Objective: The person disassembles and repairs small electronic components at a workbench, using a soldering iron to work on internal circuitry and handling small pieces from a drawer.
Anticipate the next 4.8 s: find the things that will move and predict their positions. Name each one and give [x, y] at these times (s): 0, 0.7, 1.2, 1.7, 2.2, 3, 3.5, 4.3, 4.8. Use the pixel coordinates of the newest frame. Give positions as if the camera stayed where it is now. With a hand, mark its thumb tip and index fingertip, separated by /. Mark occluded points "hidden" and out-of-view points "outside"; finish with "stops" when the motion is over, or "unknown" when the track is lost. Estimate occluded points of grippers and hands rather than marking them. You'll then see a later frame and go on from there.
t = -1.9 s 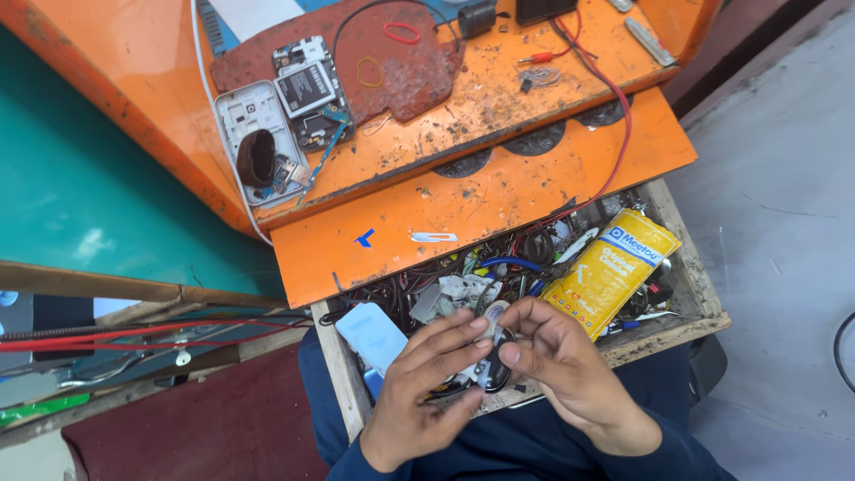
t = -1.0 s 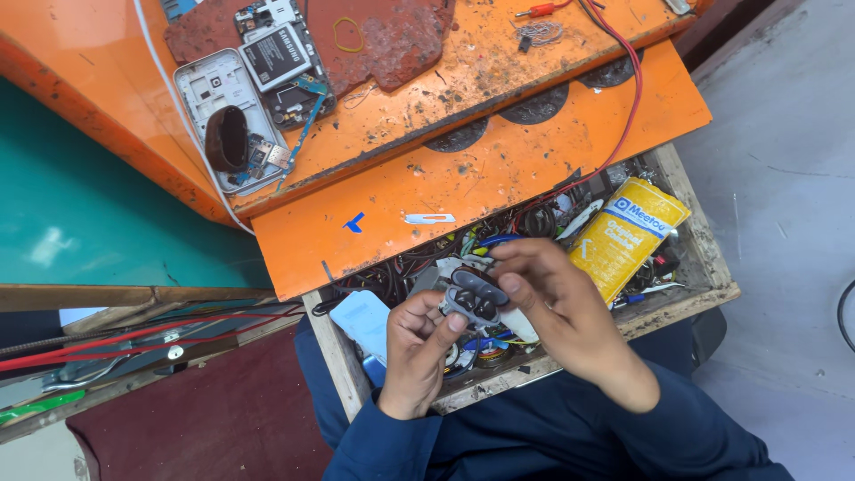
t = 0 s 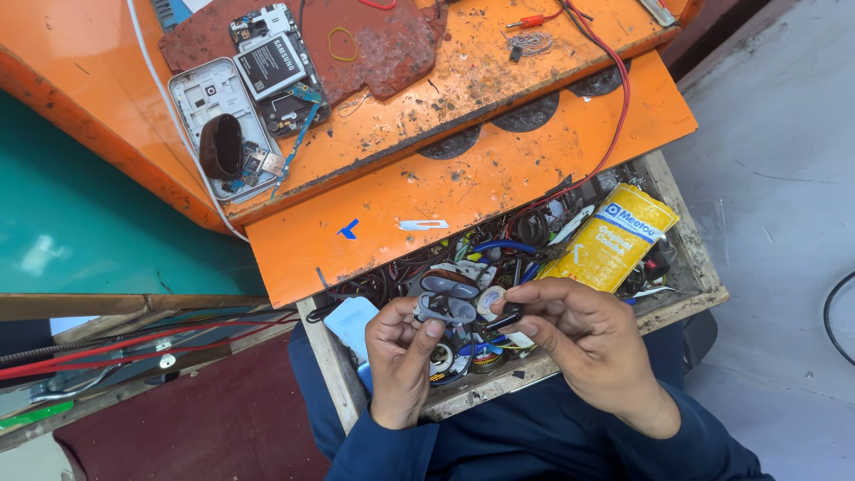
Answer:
black and grey earbud charging case: [446, 298] [442, 297] [409, 296] [358, 222] stops
black wireless earbud: [506, 317] [507, 316] [510, 318] [514, 320] [511, 367] [517, 367] [512, 373] [521, 389] [528, 391]
left hand: [437, 322]/[436, 302] [431, 319]/[430, 302] [406, 309]/[398, 294] [373, 237]/[340, 233] [509, 384]/[506, 364] [503, 389]/[518, 371] [499, 387]/[517, 377] [516, 400]/[508, 370] [517, 399]/[508, 370]
right hand: [527, 325]/[516, 294] [527, 327]/[516, 296] [527, 324]/[512, 297] [525, 335]/[515, 300] [516, 386]/[506, 347] [552, 353]/[511, 347] [535, 381]/[512, 347] [528, 409]/[521, 361] [534, 400]/[517, 363]

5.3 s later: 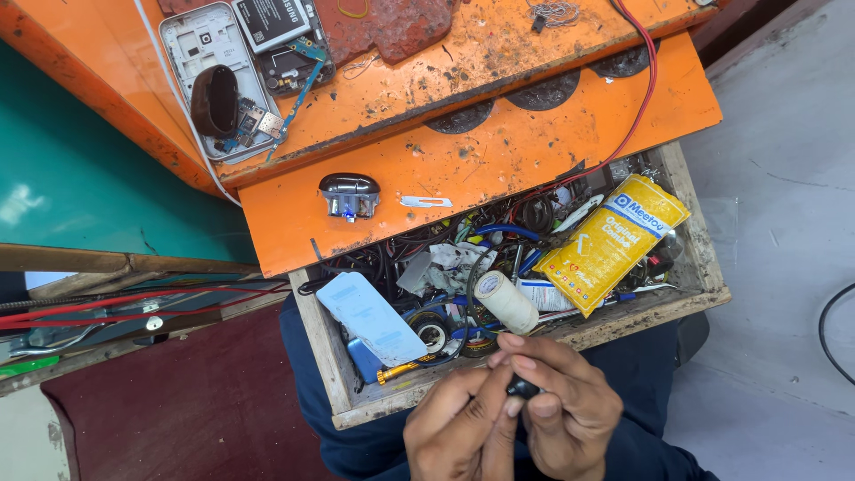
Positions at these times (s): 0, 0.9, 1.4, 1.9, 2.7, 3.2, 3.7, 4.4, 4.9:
black and grey earbud charging case: [349, 195] [349, 195] [349, 195] [349, 195] [349, 195] [349, 195] [349, 195] [409, 214] [480, 250]
black wireless earbud: [522, 386] [512, 378] [524, 393] [532, 399] [531, 397] [515, 376] [505, 362] [535, 264] hidden
left hand: [514, 391]/[508, 360] [501, 388]/[498, 352] [506, 395]/[512, 366] [514, 396]/[522, 372] [513, 399]/[523, 372] [494, 387]/[509, 346] [493, 382]/[497, 336] [434, 229]/[377, 178] [478, 274]/[461, 220]
right hand: [534, 400]/[515, 362] [503, 404]/[512, 358] [529, 415]/[541, 382] [545, 417]/[553, 393] [544, 421]/[552, 402] [526, 391]/[530, 391] [511, 394]/[520, 366] [524, 291]/[518, 251] [507, 252]/[531, 225]

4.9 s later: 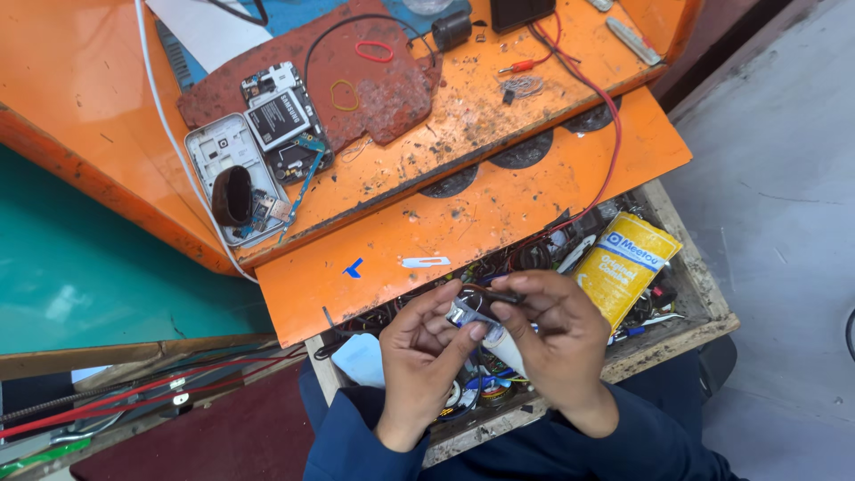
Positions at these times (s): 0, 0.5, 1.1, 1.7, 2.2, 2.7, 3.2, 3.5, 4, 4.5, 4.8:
black and grey earbud charging case: [478, 307] [475, 307] [465, 306] [459, 302] [457, 302] [457, 304] [453, 303] stops
black wireless earbud: hidden hidden [484, 314] [479, 309] [476, 305] [476, 307] [471, 304] [469, 303] stops
black wireless earbud: hidden [465, 313] [463, 312] [548, 282] [525, 311] [515, 314] [532, 305] [526, 307] [518, 312] hidden hidden
left hand: [477, 331]/[457, 282] [474, 336]/[456, 280] [469, 337]/[444, 281] [468, 332]/[440, 271] [464, 327]/[437, 273] [467, 331]/[440, 276] [463, 329]/[436, 275] [460, 328]/[432, 276] [457, 326]/[425, 276] stops
right hand: [501, 309]/[519, 283] [516, 281]/[526, 253] [503, 307]/[501, 283] [565, 292]/[559, 261] [528, 325]/[522, 290] [518, 328]/[514, 295] [538, 319]/[533, 283] [533, 323]/[527, 289] [516, 332]/[520, 295] [500, 337]/[502, 302] [499, 338]/[500, 303]

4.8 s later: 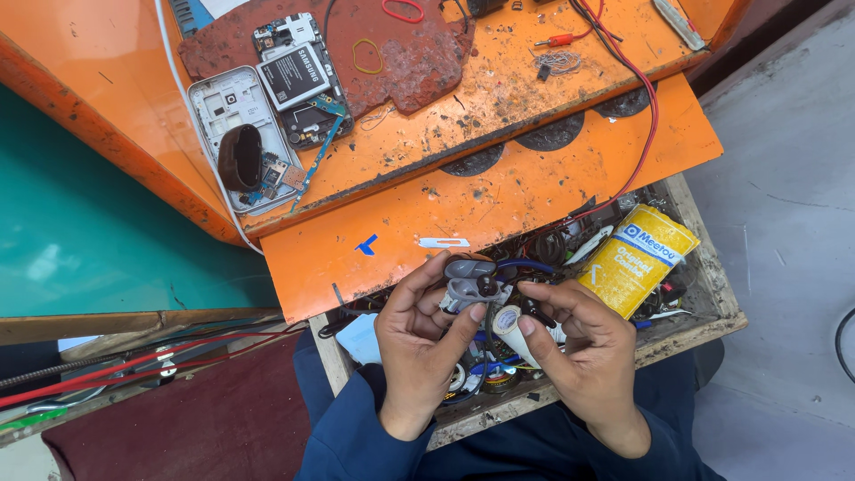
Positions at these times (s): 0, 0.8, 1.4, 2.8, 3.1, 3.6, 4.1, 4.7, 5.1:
black and grey earbud charging case: [472, 285] [474, 285] [476, 291] [505, 310] [514, 310] [516, 314] [528, 318] [524, 339] [509, 349]
black wireless earbud: [486, 285] [488, 287] hidden hidden hidden hidden [544, 327] [566, 359] hidden
black wireless earbud: hidden hidden [541, 294] [566, 305] [568, 302] hidden hidden [620, 377] [599, 359]
left hand: [477, 309]/[447, 256] [477, 312]/[445, 257] [451, 295]/[458, 255] [505, 327]/[497, 275] [513, 332]/[503, 277] [519, 337]/[509, 279] [524, 354]/[515, 281] [502, 357]/[498, 310] [497, 373]/[482, 320]
right hand: [522, 324]/[525, 288] [517, 327]/[520, 293] [543, 306]/[545, 281] [524, 306]/[519, 287] [535, 294]/[521, 295] [541, 290]/[522, 300] [554, 280]/[523, 294] [549, 371]/[566, 336] [639, 349]/[579, 348]

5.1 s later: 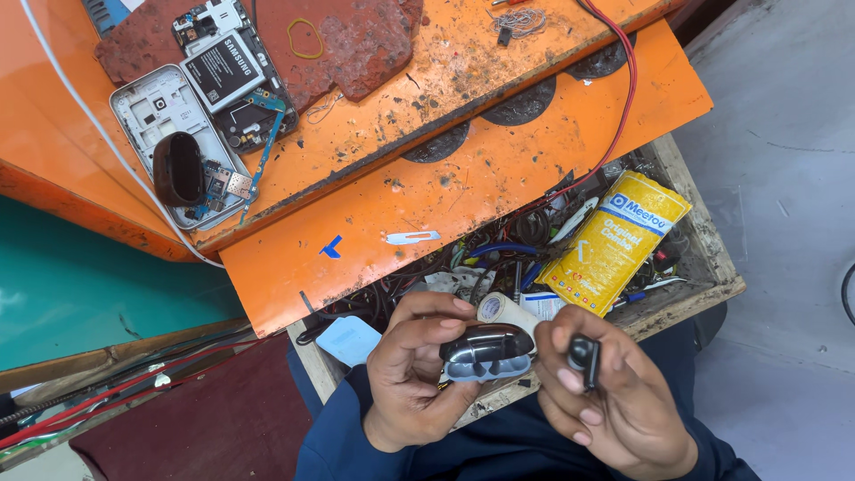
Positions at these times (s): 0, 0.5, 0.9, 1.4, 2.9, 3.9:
black and grey earbud charging case: [488, 353] [486, 346] [485, 341] [477, 332] [461, 303] [393, 278]
black wireless earbud: [584, 358] [562, 342] [554, 336] hidden [543, 343] [519, 291]
left hand: [477, 377]/[455, 326] [482, 371]/[459, 322] [480, 366]/[458, 320] [473, 357]/[444, 310] [470, 337]/[434, 270] [421, 290]/[380, 262]
right hand: [626, 347]/[563, 345] [588, 316]/[542, 335] [575, 311]/[545, 337] [536, 379]/[508, 375] [494, 326]/[495, 293] [522, 311]/[517, 274]

